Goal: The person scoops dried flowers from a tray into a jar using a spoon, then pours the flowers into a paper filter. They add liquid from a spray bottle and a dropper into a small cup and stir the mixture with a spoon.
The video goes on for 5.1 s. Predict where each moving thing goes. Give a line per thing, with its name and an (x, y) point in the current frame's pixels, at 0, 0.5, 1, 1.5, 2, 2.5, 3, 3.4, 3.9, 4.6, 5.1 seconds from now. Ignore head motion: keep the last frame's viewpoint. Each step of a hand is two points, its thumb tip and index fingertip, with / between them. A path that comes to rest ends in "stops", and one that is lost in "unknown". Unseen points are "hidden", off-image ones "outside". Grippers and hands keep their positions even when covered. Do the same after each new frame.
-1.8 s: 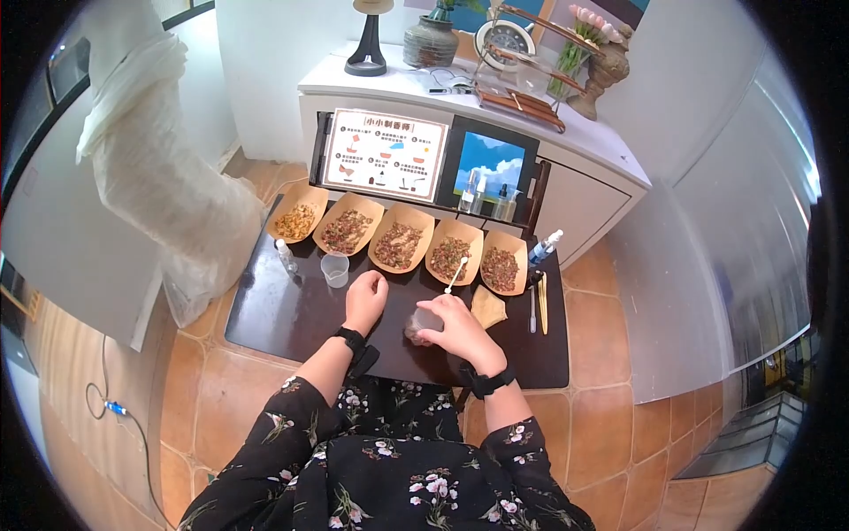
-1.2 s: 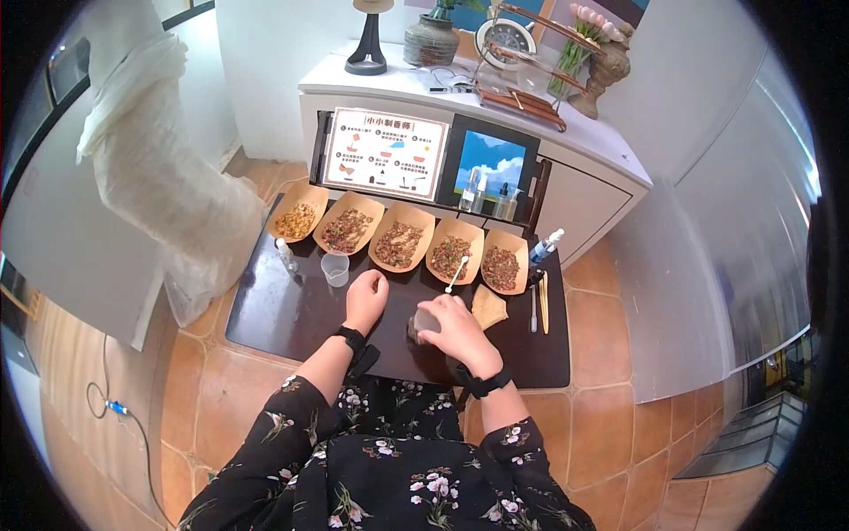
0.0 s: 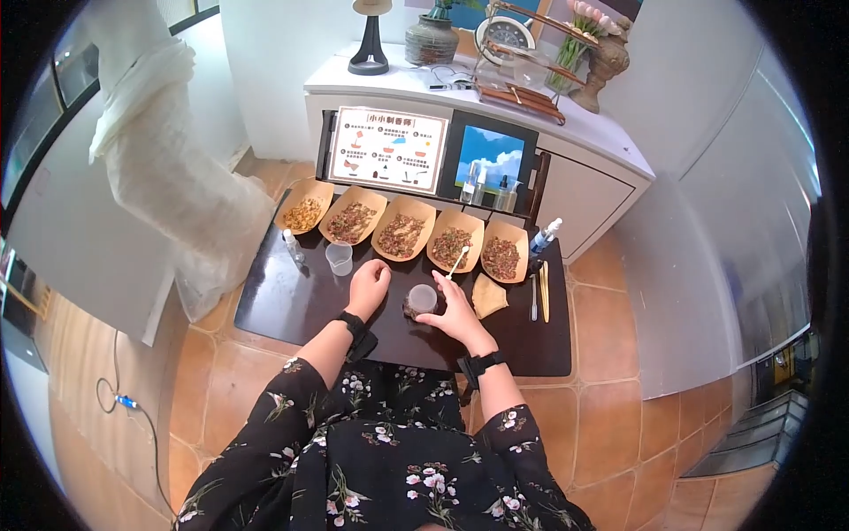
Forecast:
small clear glass jar: (419, 304) (424, 298) (431, 298) (427, 300) (428, 297) (430, 298) (425, 296) (425, 296) (415, 283) (387, 276) (365, 271)
round translucent jar lid: (422, 297) (428, 292) (432, 291) (431, 294) (431, 290) (431, 290) (408, 267) (387, 279) (343, 263) stops
small translucent plastic cup: (340, 259) (340, 259) (340, 259) (340, 259) (340, 259) (340, 259) (340, 259) (340, 259) (343, 256) (401, 255) (433, 291)
left hand: (387, 269)/(386, 270) (427, 288)/(429, 274) (424, 303)/(434, 286) (439, 280)/(427, 274) (431, 302)/(437, 281) (430, 302)/(437, 277) (414, 279)/(414, 250) (390, 288)/(387, 270) (352, 263)/(336, 234) (406, 270)/(402, 228) (432, 307)/(438, 270)
right hand: (419, 318)/(433, 273) (422, 314)/(428, 282) (423, 314)/(429, 281) (423, 314)/(430, 280) (422, 313)/(430, 280) (423, 313)/(430, 281) (422, 313)/(430, 280) (422, 313)/(430, 279) (408, 300)/(425, 270) (406, 302)/(412, 293) (480, 308)/(487, 300)

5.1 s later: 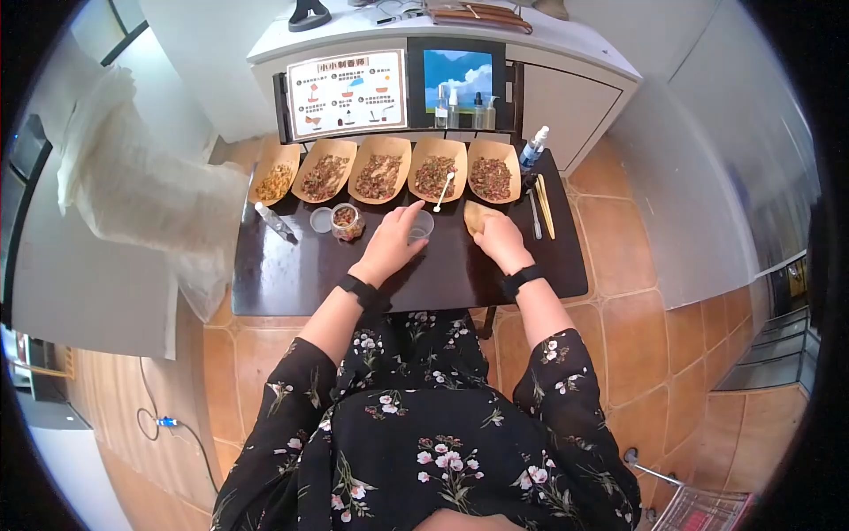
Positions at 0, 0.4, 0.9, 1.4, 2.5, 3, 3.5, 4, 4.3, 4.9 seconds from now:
small clear glass jar: (348, 223) (348, 223) (348, 223) (348, 223) (348, 223) (348, 223) (348, 223) (348, 223) (348, 223) (351, 184)
brown paper filter: (479, 218) (472, 208) (440, 211) (437, 217) (431, 214) (417, 213) (415, 214) (412, 215) stops
left hand: (424, 244)/(421, 203) (423, 223)/(425, 198) (420, 214)/(428, 192) (423, 218)/(425, 206) (412, 228)/(420, 218) (403, 237)/(407, 226) (408, 236)/(409, 229) (408, 237)/(409, 227) (393, 208)/(388, 199) (362, 194)/(352, 175)
right hand: (477, 235)/(484, 226) (483, 221)/(489, 223) (457, 218)/(462, 218) (449, 221)/(453, 220) (443, 196)/(445, 195) (441, 196)/(438, 193) (434, 203)/(431, 195) (428, 206)/(428, 202) (427, 204)/(431, 200) (437, 179)/(437, 171)

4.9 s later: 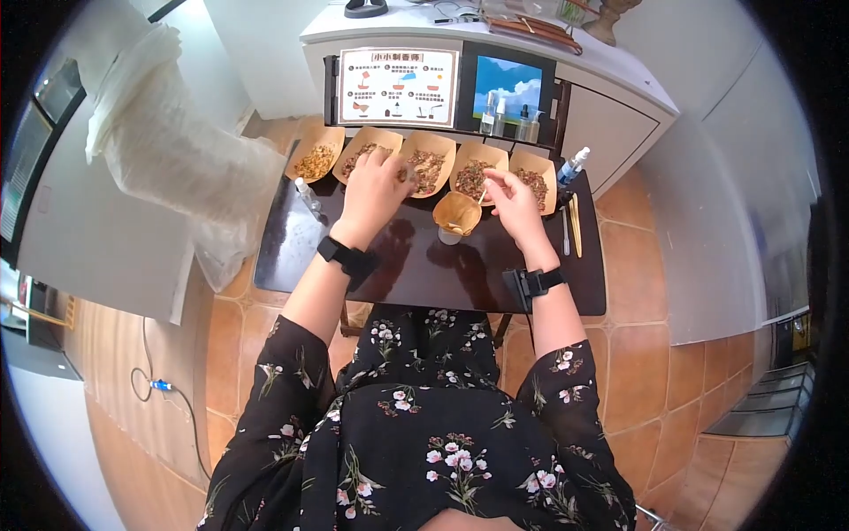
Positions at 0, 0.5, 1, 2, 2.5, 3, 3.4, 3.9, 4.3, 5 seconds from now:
small clear glass jar: (401, 174) (491, 188) (485, 195) (460, 202) (478, 191) (498, 190) (499, 189) (502, 190) (482, 183) (380, 177)
round translucent jar lid: (359, 205) (359, 205) (359, 205) (359, 205) (359, 205) (362, 205) (362, 205) (373, 206) (442, 169) (370, 172)
left hand: (409, 185)/(402, 165) (476, 204)/(477, 163) (431, 224)/(434, 217) (434, 232)/(443, 227) (397, 195)/(396, 184) (375, 214)/(356, 188) (371, 216)/(353, 193) (383, 214)/(367, 186) (450, 177)/(432, 154) (385, 181)/(379, 147)
right hand: (484, 182)/(483, 174) (510, 180)/(497, 171) (479, 200)/(492, 176) (460, 220)/(455, 178) (475, 202)/(483, 168) (517, 183)/(510, 178) (518, 183)/(510, 177) (518, 184)/(511, 176) (498, 180)/(496, 168) (486, 171)/(495, 157)

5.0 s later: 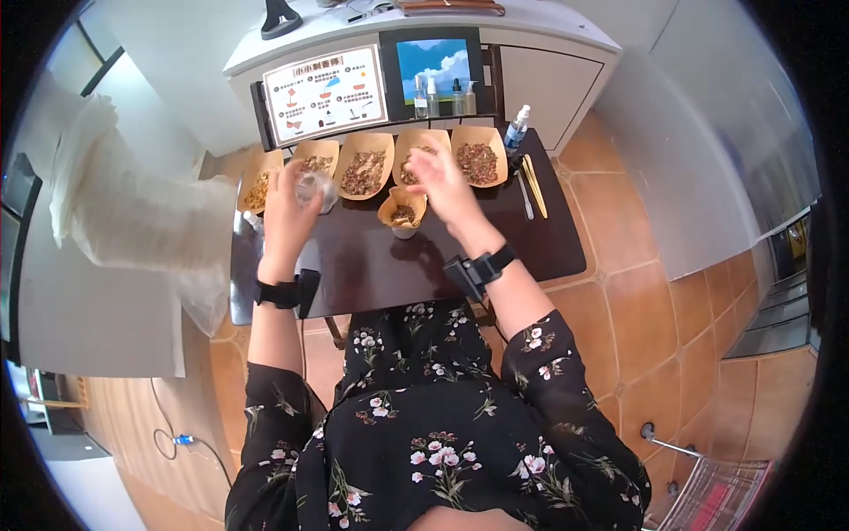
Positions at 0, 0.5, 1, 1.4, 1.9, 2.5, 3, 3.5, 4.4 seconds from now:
small clear glass jar: (316, 191) (335, 230) stops
round translucent jar lid: (302, 190) (302, 216) (302, 233) stops
left hand: (319, 194)/(305, 163) (332, 219)/(321, 187) (315, 247)/(297, 221) (307, 242)/(292, 205) (320, 241)/(312, 206) (358, 217)/(360, 201) (387, 211)/(387, 196) (380, 209)/(380, 207) (378, 201)/(379, 199)
right hand: (414, 157)/(425, 139) (516, 158)/(520, 151) (520, 179)/(524, 171) (432, 227)/(437, 200) (398, 233)/(396, 199) (420, 222)/(422, 197) (418, 217)/(424, 201) (425, 213)/(432, 210) (428, 204)/(430, 202)

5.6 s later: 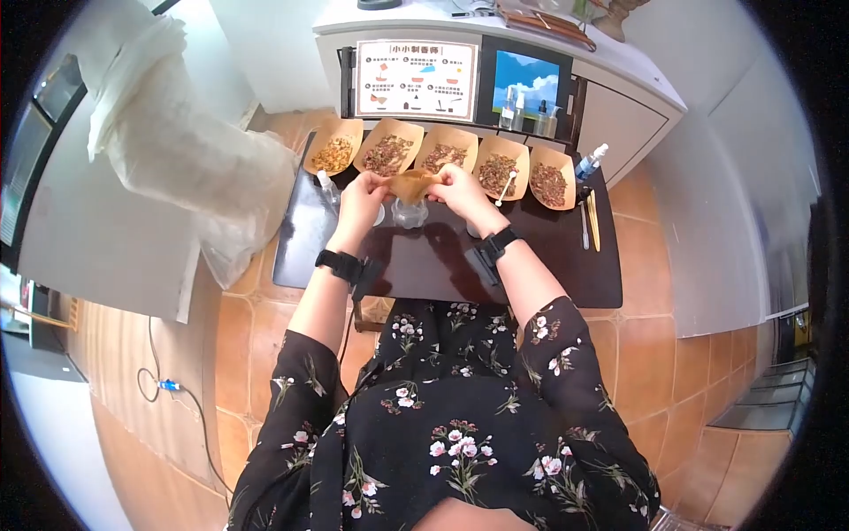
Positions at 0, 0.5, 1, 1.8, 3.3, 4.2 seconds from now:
small dark glass bottle: (585, 193) (585, 193) (585, 193) (576, 183) (490, 207) (493, 207)
dropper with black cap: hidden hidden hidden (589, 184) (506, 203) (511, 204)
left hand: (384, 187)/(385, 184) (385, 191)/(380, 164) (495, 242)/(475, 196) (476, 219)/(466, 175) (499, 219)/(486, 199) (503, 221)/(492, 201)
right hand: (429, 187)/(434, 185) (478, 191)/(481, 173) (579, 215)/(576, 213) (577, 188)/(583, 178) (508, 202)/(510, 207) (517, 195)/(522, 211)

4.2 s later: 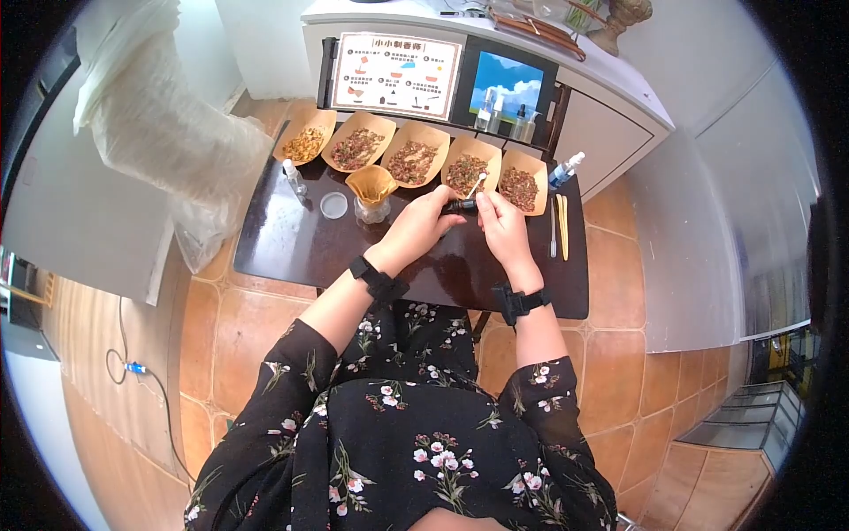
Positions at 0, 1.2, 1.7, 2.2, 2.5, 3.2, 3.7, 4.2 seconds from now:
small dark glass bottle: (454, 206) (425, 207) (436, 207) (433, 206) (423, 205) (427, 206) (436, 207) (421, 207)
dropper with black cap: (472, 204) (466, 203) (458, 206) (464, 202) (470, 207) (465, 202) (454, 207) (468, 209)
left hand: (462, 221)/(452, 200) (432, 217)/(420, 200) (444, 220)/(436, 202) (441, 219)/(435, 202) (429, 217)/(422, 197) (432, 217)/(425, 196) (443, 218)/(439, 199) (429, 218)/(421, 198)
right hand: (479, 195)/(483, 213) (467, 198)/(476, 213) (467, 195)/(470, 214) (475, 191)/(472, 212) (478, 198)/(479, 214) (472, 195)/(478, 212) (464, 198)/(461, 213) (477, 202)/(479, 213)

